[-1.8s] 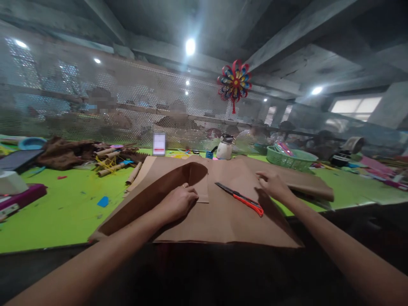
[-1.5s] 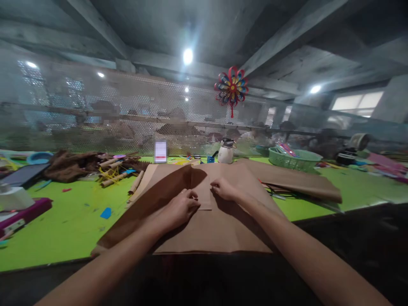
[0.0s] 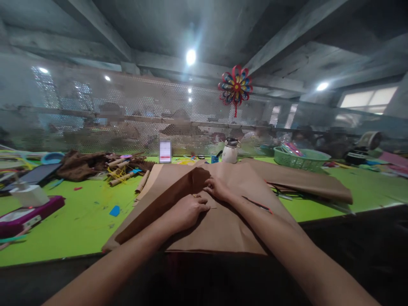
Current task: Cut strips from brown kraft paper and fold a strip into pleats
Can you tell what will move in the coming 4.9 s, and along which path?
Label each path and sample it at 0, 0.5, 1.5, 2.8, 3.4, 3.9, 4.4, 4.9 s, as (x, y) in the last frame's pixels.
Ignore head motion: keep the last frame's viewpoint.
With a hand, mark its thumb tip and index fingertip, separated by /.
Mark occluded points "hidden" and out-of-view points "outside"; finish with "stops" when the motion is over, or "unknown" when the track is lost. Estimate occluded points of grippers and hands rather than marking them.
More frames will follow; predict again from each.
red utility knife: (256, 204) (256, 204) (225, 189) (233, 212) (224, 216) (218, 216) stops
left hand: (206, 209)/(213, 212) (203, 209)/(213, 211) (200, 205)/(202, 207) (206, 205)/(205, 211) (200, 201)/(205, 203) (197, 201)/(203, 203) (197, 199)/(204, 187) (197, 199)/(203, 187)
right hand: (204, 189)/(204, 186) (216, 216)/(210, 211) (229, 191)/(229, 189) (237, 213)/(232, 215) (226, 216)/(223, 215) (220, 217)/(217, 215) stops

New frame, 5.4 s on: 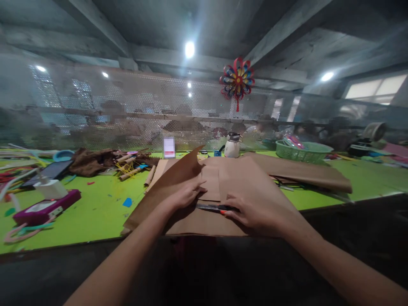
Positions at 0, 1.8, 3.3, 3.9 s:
large brown kraft paper sheet: (171, 182) (169, 184) (166, 183) (167, 189)
left hand: (202, 189)/(207, 180) (208, 201)/(206, 198) (207, 198)/(203, 197) (208, 197)/(205, 197)
right hand: (227, 215)/(223, 216) (210, 187)/(214, 190) (218, 182)/(219, 181) (213, 187)/(214, 185)

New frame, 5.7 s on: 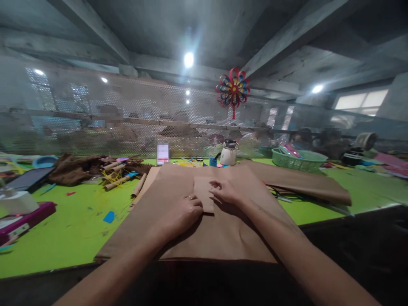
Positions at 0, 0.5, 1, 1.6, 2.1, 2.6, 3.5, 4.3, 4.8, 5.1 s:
brown kraft paper strip: (203, 195) (208, 199) (206, 208) (205, 202) (205, 205) (207, 199) (208, 192) (206, 192) stops
left hand: (202, 210)/(200, 217) (206, 220)/(205, 225) (194, 207)/(202, 209) (197, 211)/(203, 214) (200, 211)/(201, 217) (196, 217)/(207, 205) (203, 205)/(204, 201) (202, 204)/(200, 204) stops
right hand: (211, 193)/(208, 186) (223, 213)/(212, 212) (224, 216)/(212, 221) (220, 215)/(214, 216) (222, 218)/(216, 222) (218, 198)/(213, 197) (212, 202)/(210, 193) (211, 203)/(210, 193) (213, 204)/(213, 186) (214, 205)/(213, 185)

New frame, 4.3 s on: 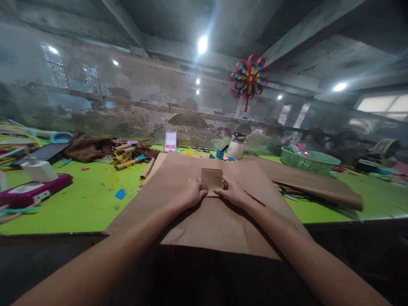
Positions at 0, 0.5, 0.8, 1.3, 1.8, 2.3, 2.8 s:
right hand: (216, 192)/(215, 182) (218, 193)/(218, 176) (218, 194)/(218, 175) (219, 195)/(218, 176) (218, 195)/(218, 175) (221, 184)/(218, 186) (225, 179)/(223, 185)

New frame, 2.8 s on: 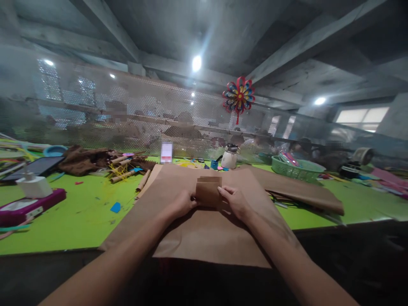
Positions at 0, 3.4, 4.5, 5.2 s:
brown kraft paper strip: (208, 192) (208, 196) (206, 202) (211, 197)
large brown kraft paper sheet: (158, 198) (166, 195) (168, 193) (172, 189)
left hand: (203, 205)/(206, 202) (202, 204)/(202, 184) (200, 210)/(204, 187) (202, 201)/(199, 199)
right hand: (220, 190)/(218, 196) (238, 204)/(236, 203) (213, 190)/(213, 183) (228, 180)/(224, 180)

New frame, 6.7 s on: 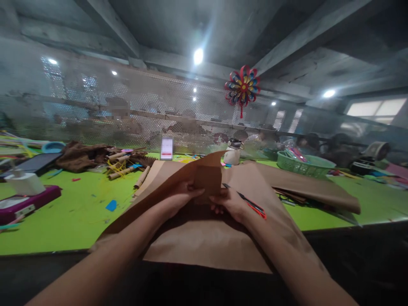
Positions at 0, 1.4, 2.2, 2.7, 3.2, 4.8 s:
brown kraft paper strip: (207, 184) (200, 193) stops
large brown kraft paper sheet: (166, 184) (157, 185) stops
left hand: (206, 190)/(207, 187) (194, 179)/(195, 174) (195, 180)/(194, 173) (192, 178)/(192, 174) (193, 178)/(193, 174) (194, 172)/(198, 173)
right hand: (210, 198)/(211, 201) (207, 202)/(214, 213) (207, 204)/(211, 208) (207, 205)/(213, 211) unknown

